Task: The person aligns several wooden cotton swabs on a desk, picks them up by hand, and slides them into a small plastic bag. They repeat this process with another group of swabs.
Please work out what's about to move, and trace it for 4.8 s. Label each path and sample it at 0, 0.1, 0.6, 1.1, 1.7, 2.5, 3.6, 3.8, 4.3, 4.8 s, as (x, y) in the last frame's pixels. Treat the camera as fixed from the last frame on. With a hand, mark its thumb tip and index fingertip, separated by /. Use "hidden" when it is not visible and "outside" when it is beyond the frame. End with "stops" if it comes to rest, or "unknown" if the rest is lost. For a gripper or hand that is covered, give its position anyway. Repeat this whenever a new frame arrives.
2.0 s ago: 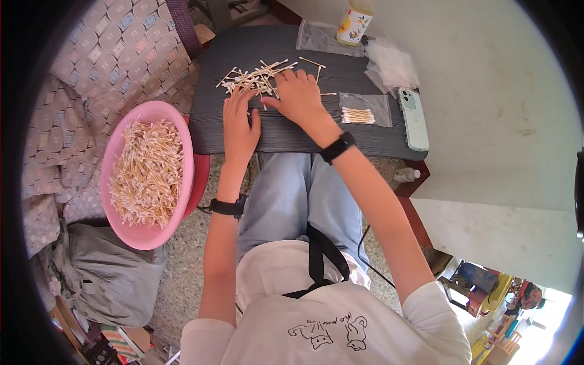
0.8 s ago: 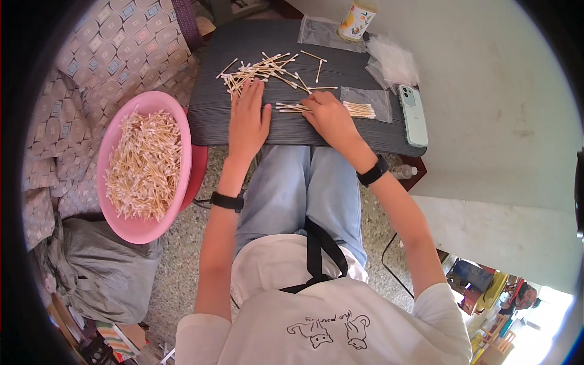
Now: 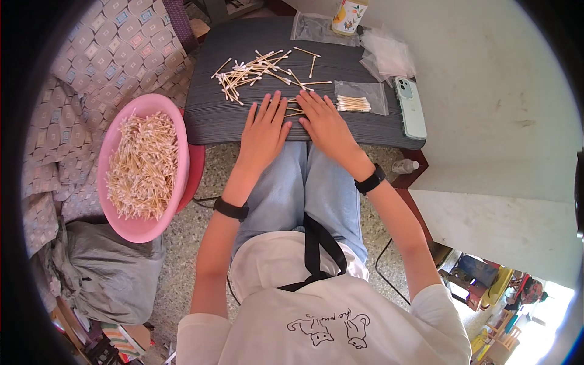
bunch of wooden cotton swabs: (293, 107) (293, 107) (290, 112) (287, 112) (294, 106) (294, 110) (297, 113) (298, 112) (297, 111) (320, 140)
left hand: (287, 123)/(284, 99) (286, 121)/(283, 98) (278, 118)/(279, 98) (271, 112)/(272, 91) (295, 116)/(286, 92) (289, 110)/(278, 85) (292, 116)/(294, 106) (291, 115)/(290, 110) (289, 114)/(287, 110) (308, 145)/(316, 132)
right hand: (301, 120)/(298, 98) (301, 115)/(299, 93) (309, 119)/(306, 109) (304, 110)/(306, 106) (307, 124)/(302, 102) (306, 114)/(295, 95) (306, 117)/(303, 110) (307, 117)/(306, 114) (309, 116)/(307, 112) (327, 138)/(320, 140)

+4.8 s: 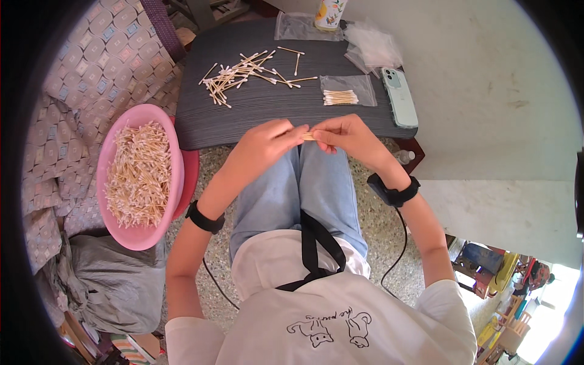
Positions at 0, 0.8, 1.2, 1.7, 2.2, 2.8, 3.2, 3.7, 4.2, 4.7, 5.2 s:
small clear plastic bag: (348, 90) (348, 90) (348, 90) (325, 96) (323, 95) (325, 95) (326, 94) (325, 94) (322, 93) stops
bunch of wooden cotton swabs: (308, 136) (346, 125) (382, 96) (358, 112) (354, 113) (356, 119) (347, 112) (339, 107) hidden hidden hidden
left hand: (296, 141)/(303, 128) (331, 137)/(336, 131) (332, 138)/(335, 134) (344, 122)/(338, 112) (340, 115)/(336, 113) (340, 116)/(335, 115) (339, 114)/(336, 110) (340, 114)/(335, 103) (339, 114)/(334, 104) (339, 113)/(335, 105) (337, 113)/(330, 96)
right hand: (315, 133)/(309, 135) (360, 135)/(358, 128) (388, 98)/(387, 99) (367, 116)/(365, 118) (364, 118)/(364, 120) (363, 122)/(365, 124) (354, 115)/(355, 118) (344, 108)/(344, 111) (343, 110)/(343, 108) (341, 106)/(340, 102) (343, 105)/(335, 101)

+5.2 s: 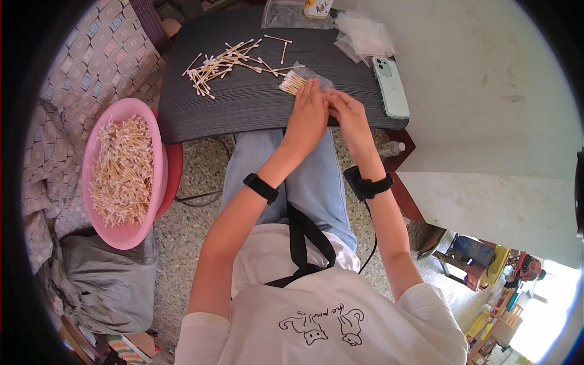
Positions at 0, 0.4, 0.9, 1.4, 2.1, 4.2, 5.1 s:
small clear plastic bag: (307, 82) (320, 86) (332, 85) (334, 91) (333, 96) (340, 92) (351, 89)
left hand: (326, 103)/(318, 85) (318, 100)/(315, 81) (311, 88)/(301, 69) (317, 86)/(312, 80) (311, 83)/(310, 80) (315, 82)/(311, 74) (237, 84)/(230, 63)
right hand: (332, 95)/(324, 90) (337, 85)/(337, 88) (354, 83)/(352, 88) (342, 89)/(350, 78) (336, 89)/(341, 86) (350, 86)/(353, 79) (241, 66)/(233, 48)

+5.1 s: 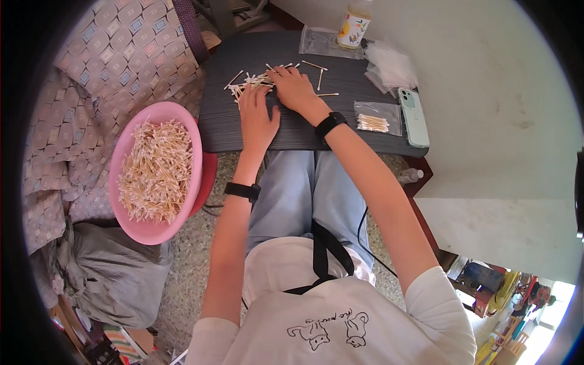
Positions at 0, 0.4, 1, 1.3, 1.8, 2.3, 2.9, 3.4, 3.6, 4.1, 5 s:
bunch of wooden cotton swabs: hidden (285, 83) (311, 108) (306, 111) (306, 112) (308, 112) (309, 119) (310, 116) (312, 119) (313, 121) (308, 119)
left hand: (273, 105)/(268, 84) (278, 105)/(271, 85) (288, 119)/(295, 102) (283, 119)/(287, 108) (274, 109)/(274, 107) (287, 107)/(290, 94) (302, 141)/(305, 117) (302, 131)/(298, 106) (306, 141)/(303, 113) (307, 144)/(301, 113) (302, 140)/(296, 113)
right hand: (277, 87)/(270, 70) (296, 85)/(291, 83) (313, 128)/(303, 106) (322, 112)/(314, 103) (318, 115)/(315, 110) (327, 113)/(322, 104) (316, 140)/(313, 116) (319, 123)/(325, 103) (315, 129)/(322, 108) (324, 133)/(325, 112) (333, 139)/(330, 124)

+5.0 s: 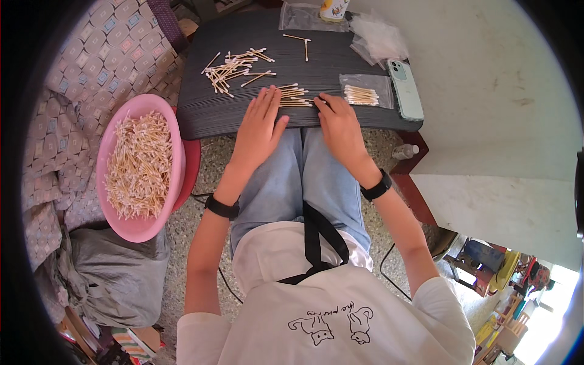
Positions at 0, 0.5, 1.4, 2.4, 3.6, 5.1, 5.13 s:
bunch of wooden cotton swabs: (293, 96) (294, 97) (294, 98) (294, 97) (292, 97) (299, 113) (300, 114)
left hand: (287, 118)/(280, 90) (287, 106)/(279, 83) (273, 86)/(268, 70) (285, 104)/(288, 94) (285, 101)/(283, 97) (290, 117)/(294, 106) (291, 117)/(295, 107)
right hand: (322, 116)/(317, 99) (314, 98)/(305, 88) (308, 89)/(316, 66) (300, 105)/(296, 89) (303, 100)/(301, 96) (311, 115)/(304, 112) (311, 116)/(304, 112)

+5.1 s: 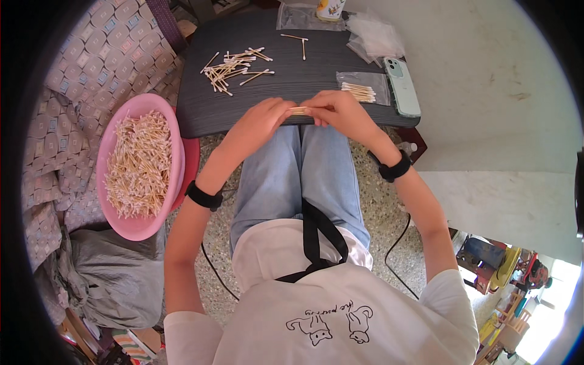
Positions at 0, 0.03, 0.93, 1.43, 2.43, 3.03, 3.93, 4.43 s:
small clear plastic bag: (363, 89) (363, 89) (363, 89) (363, 89) (363, 89) (329, 93) stops
bunch of wooden cotton swabs: (297, 110) (298, 112) (311, 126) (320, 135) (395, 95) (360, 112) (355, 113) (348, 103)
left hand: (289, 114)/(292, 104) (290, 115)/(293, 105) (304, 132)/(295, 130) (316, 145)/(302, 138) (303, 141)/(299, 139) (347, 119)/(339, 111) (340, 111)/(337, 105) (342, 111)/(340, 102)
right hand: (309, 113)/(302, 109) (309, 113)/(302, 110) (320, 134)/(314, 120) (328, 145)/(329, 132) (400, 100)/(401, 101) (368, 120)/(370, 119) (362, 119)/(363, 122) (354, 106)/(355, 110)

